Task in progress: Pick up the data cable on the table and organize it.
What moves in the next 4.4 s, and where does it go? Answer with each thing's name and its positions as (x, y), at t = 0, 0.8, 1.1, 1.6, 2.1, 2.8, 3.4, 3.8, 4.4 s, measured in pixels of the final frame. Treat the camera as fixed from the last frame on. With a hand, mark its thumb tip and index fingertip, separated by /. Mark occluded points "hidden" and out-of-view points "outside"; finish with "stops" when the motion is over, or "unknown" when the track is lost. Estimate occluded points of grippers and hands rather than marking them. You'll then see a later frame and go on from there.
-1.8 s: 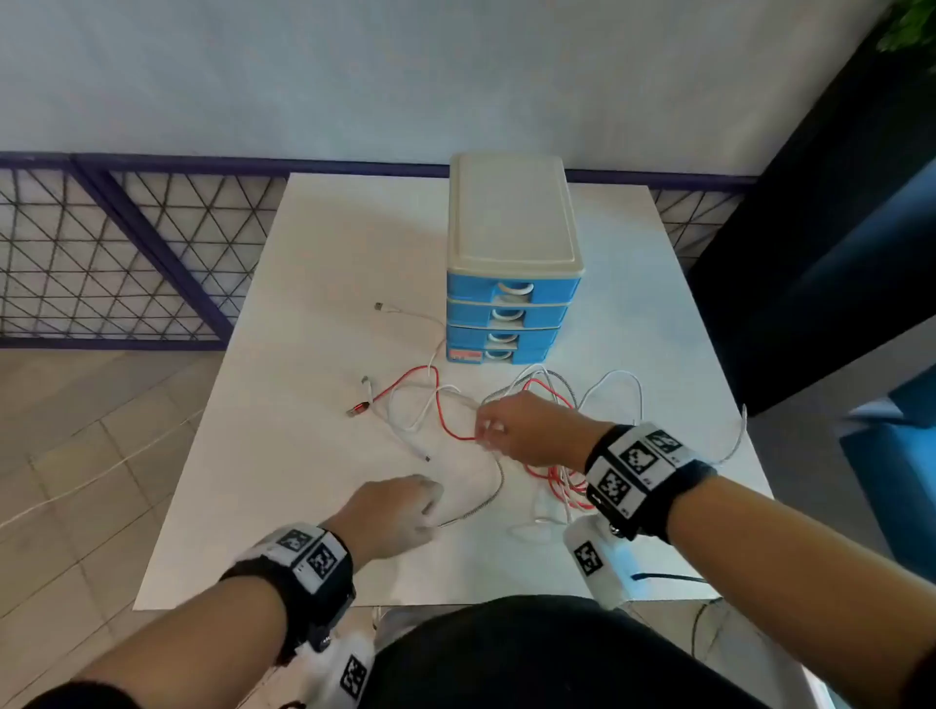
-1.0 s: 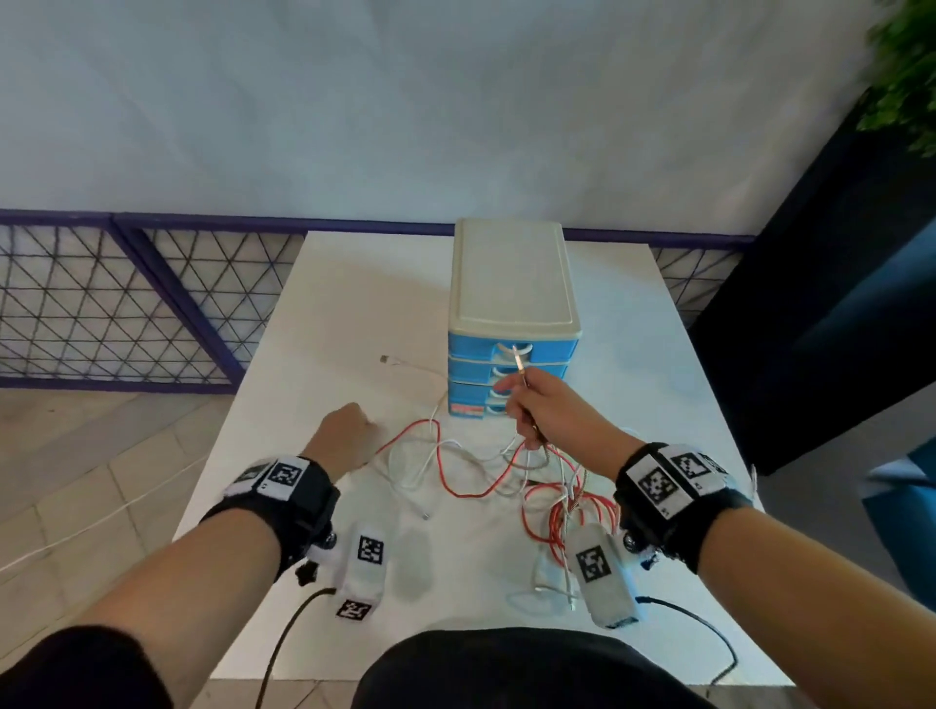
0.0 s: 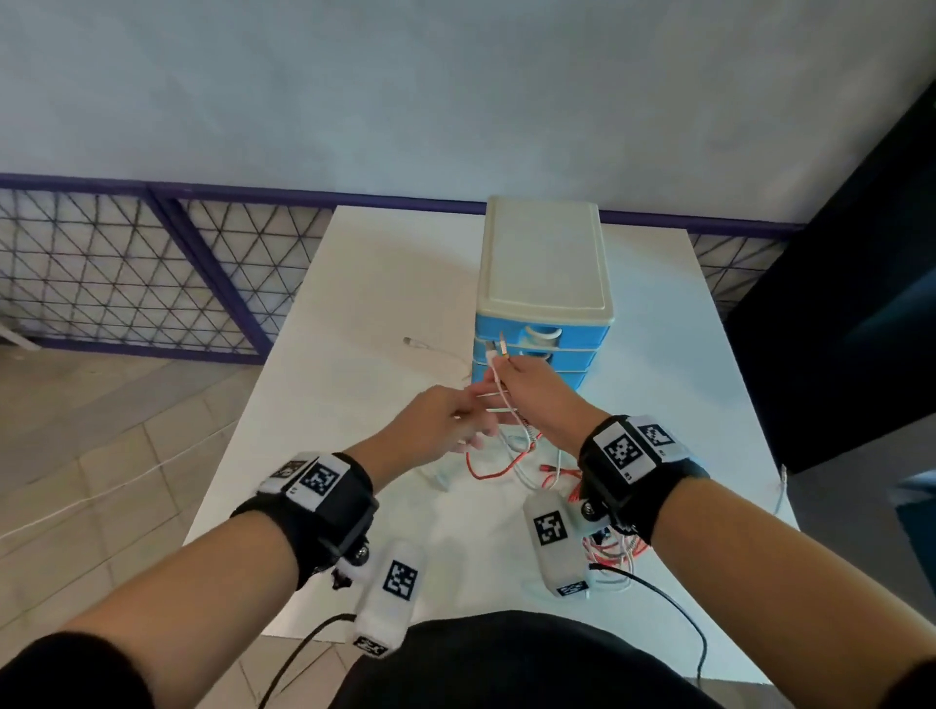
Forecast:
bunch of red and white data cables: (526, 456) (533, 443) (511, 437) (505, 427) (542, 453) (515, 443) (554, 446) (515, 418) (535, 421)
left hand: (490, 415)/(494, 431) (442, 372)/(441, 382) (472, 348)/(471, 365) (470, 369)/(483, 372) (425, 426)/(429, 430) (422, 329)/(434, 350) (463, 379)/(474, 382) (473, 400)/(477, 407) (497, 292)/(514, 309)
right hand: (495, 352)/(481, 379) (524, 349)/(509, 370) (477, 344)/(459, 362) (494, 338)/(476, 350) (517, 345)/(505, 358) (482, 332)/(482, 354) (517, 341)/(524, 359) (491, 310)/(487, 329) (516, 308)/(499, 319)

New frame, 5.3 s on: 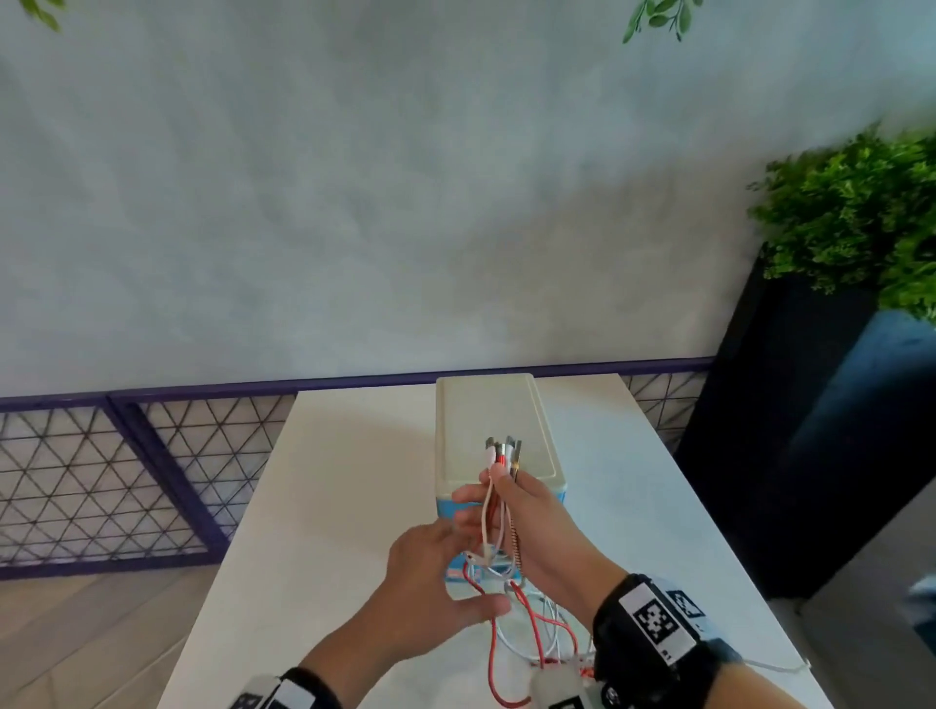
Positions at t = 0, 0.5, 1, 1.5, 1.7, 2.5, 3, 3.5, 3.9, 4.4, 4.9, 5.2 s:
bunch of red and white data cables: (509, 577) (505, 549) (526, 581) (511, 576) (509, 577) (512, 577) (496, 592) (514, 600) (511, 582) (481, 612) (476, 610) (485, 613)
left hand: (514, 604)/(503, 548) (475, 594)/(485, 597) (468, 663)/(466, 621) (495, 585)/(499, 579) (478, 579)/(487, 585) (498, 574)/(482, 518) (464, 397)/(508, 412) (531, 503)/(521, 552) (490, 530)/(492, 579) (454, 508)/(459, 529) (477, 526)/(473, 530) (493, 524)/(486, 506)
right hand: (496, 462)/(479, 480) (517, 421)/(503, 431) (540, 398)/(532, 414) (507, 412)/(500, 432) (515, 413)/(510, 432) (507, 401)/(499, 425) (455, 447)/(459, 482) (517, 389)/(507, 410) (538, 381)/(531, 406) (490, 453)/(494, 478) (485, 479)/(465, 503) (477, 482)/(451, 510)

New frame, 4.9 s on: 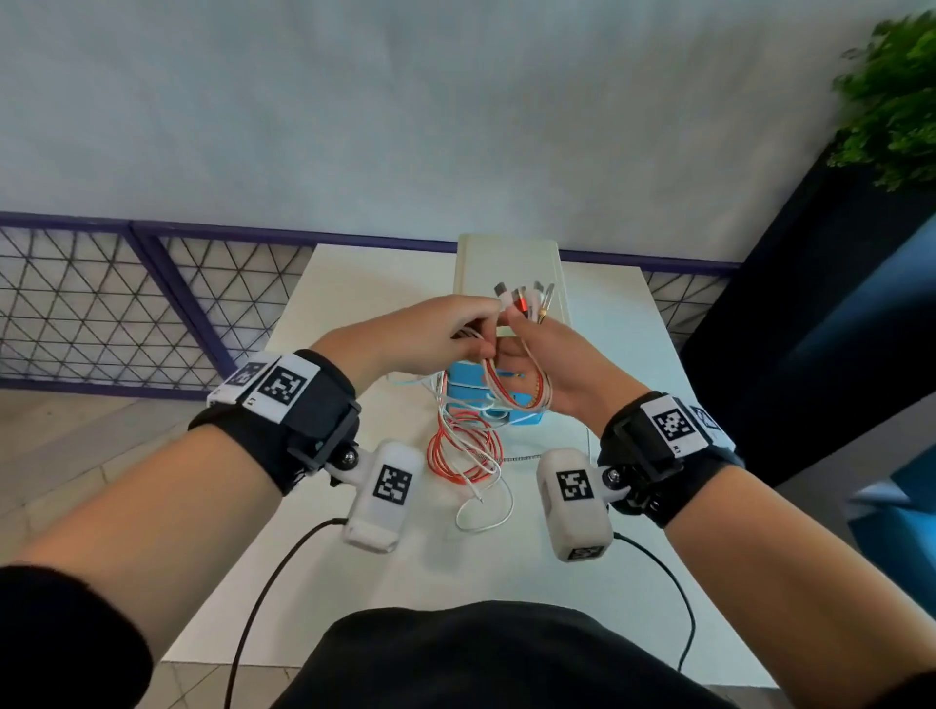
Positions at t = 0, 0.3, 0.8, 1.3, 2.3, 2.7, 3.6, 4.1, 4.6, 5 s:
bunch of red and white data cables: (480, 412) (487, 413) (483, 408) (498, 410) (474, 422) (488, 412) (484, 402) (487, 400) (504, 362) (501, 397)
left hand: (490, 347)/(487, 343) (504, 346)/(502, 324) (512, 354)/(477, 321) (532, 413)/(502, 301) (479, 338)/(471, 367) (495, 331)/(480, 357) (520, 352)/(502, 379) (506, 386)/(501, 401) (448, 427)/(439, 445) (517, 387)/(512, 331)
right hand: (502, 305)/(481, 326) (495, 304)/(467, 329) (491, 319)/(493, 344) (483, 327)/(488, 354) (517, 305)/(522, 330) (512, 273)/(503, 314) (525, 264)/(516, 289) (553, 239)/(548, 271) (592, 184)/(588, 220) (537, 228)/(539, 262)

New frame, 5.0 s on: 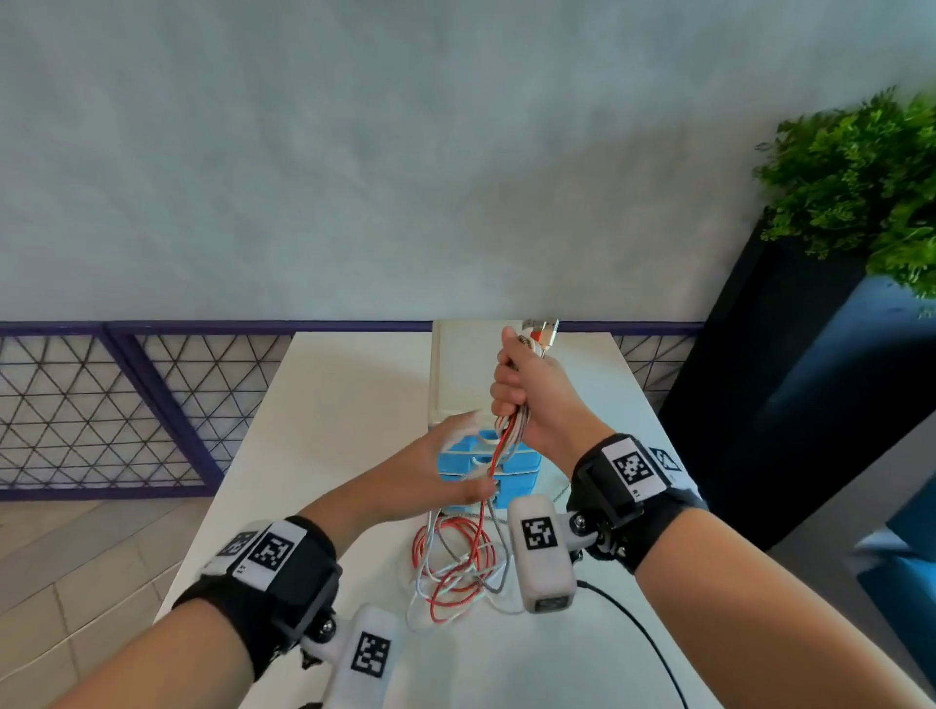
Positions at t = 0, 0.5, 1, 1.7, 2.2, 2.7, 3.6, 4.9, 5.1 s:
bunch of red and white data cables: (483, 497) (481, 465) (494, 459) (476, 465) (473, 464) (467, 464) (479, 491) (493, 475) (490, 474)
left hand: (497, 488)/(489, 422) (453, 426)/(449, 476) (472, 416)/(465, 442) (473, 390)/(460, 440) (454, 404)/(453, 441) (445, 387)/(450, 435) (483, 435)/(486, 446) (441, 540)/(430, 560) (468, 535)/(453, 488)
right hand: (503, 326)/(508, 359) (541, 311)/(545, 342) (499, 378)/(485, 403) (481, 452)/(459, 446) (484, 446)/(468, 448) (466, 417)/(469, 429) (444, 403)/(448, 432) (529, 308)/(534, 336) (515, 324)/(526, 351)

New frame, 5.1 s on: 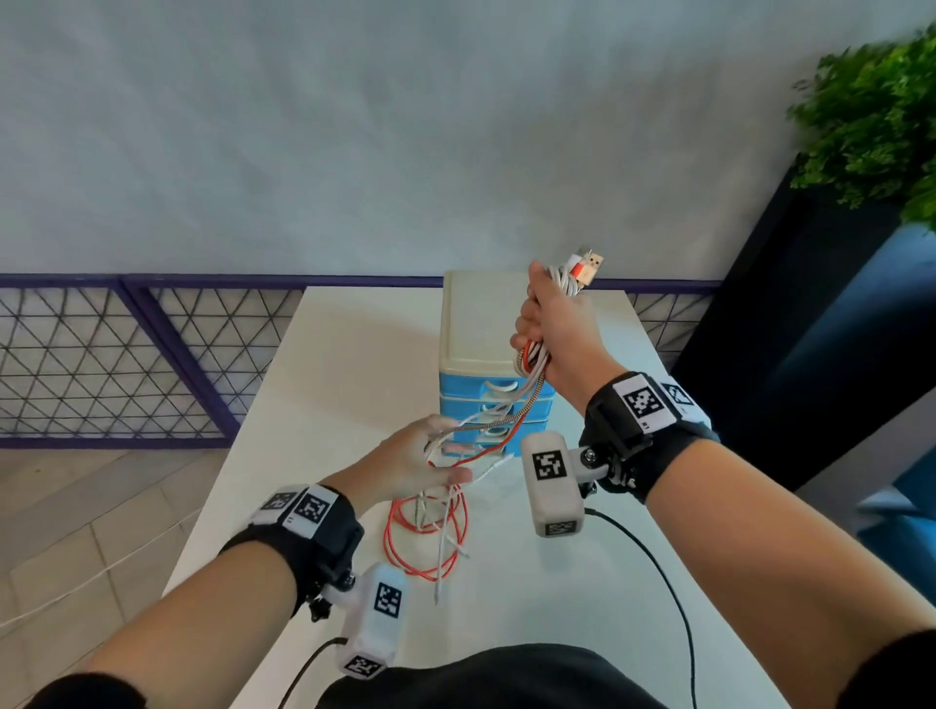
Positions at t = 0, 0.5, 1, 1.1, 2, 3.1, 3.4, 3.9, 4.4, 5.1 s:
bunch of red and white data cables: (500, 417) (514, 397) (515, 388) (516, 388) (477, 436) (498, 426) (492, 423) (507, 417) (524, 387) (503, 381)
left hand: (478, 474)/(464, 432) (520, 413)/(506, 444) (482, 377)/(467, 397) (485, 371)/(473, 381) (465, 406)/(458, 434) (490, 422)/(491, 451) (503, 459)/(486, 496) (494, 436)/(483, 488) (478, 410)/(465, 467) (490, 392)/(462, 338)
right hand: (529, 266)/(540, 293) (541, 264)/(547, 294) (518, 303)/(524, 321) (501, 324)/(504, 344) (454, 396)/(478, 415) (470, 381)/(480, 397) (473, 370)/(476, 381) (508, 341)/(520, 358) (514, 311)/(529, 324) (461, 350)/(455, 373)

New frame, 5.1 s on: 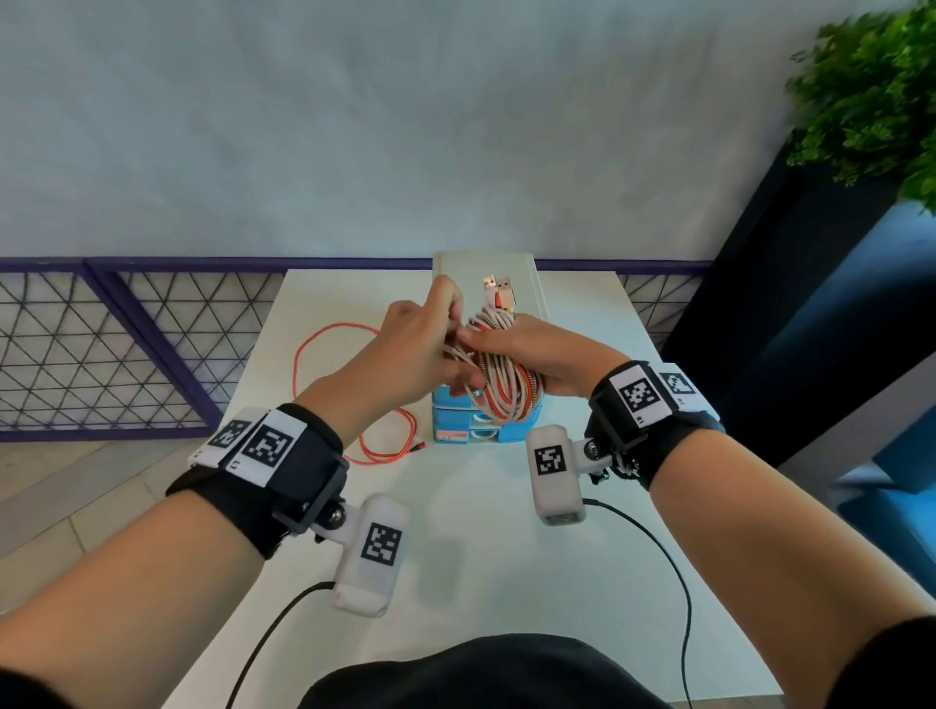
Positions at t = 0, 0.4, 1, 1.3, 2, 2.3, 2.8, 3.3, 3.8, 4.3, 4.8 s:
bunch of red and white data cables: (500, 368) (499, 392) (526, 378) (505, 373) (545, 325) (524, 344) (514, 367) (527, 346) (520, 332) (544, 319) (521, 360)
left hand: (486, 379)/(456, 323) (488, 406)/(457, 348) (427, 325)/(444, 350) (492, 339)/(504, 355) (477, 420)/(479, 455) (485, 362)/(484, 358) (507, 364)/(464, 326) (480, 333)/(486, 346) (523, 334)/(515, 357) (473, 385)/(483, 386) (491, 336)/(464, 336)
right hand: (455, 336)/(450, 361) (450, 378)/(455, 394) (496, 345)/(496, 352) (492, 303)/(483, 350) (529, 285)/(529, 296) (495, 310)/(493, 319) (473, 350)/(478, 355) (497, 299)/(505, 322) (488, 312)/(500, 317) (514, 293)/(514, 295) (479, 344)/(484, 347)

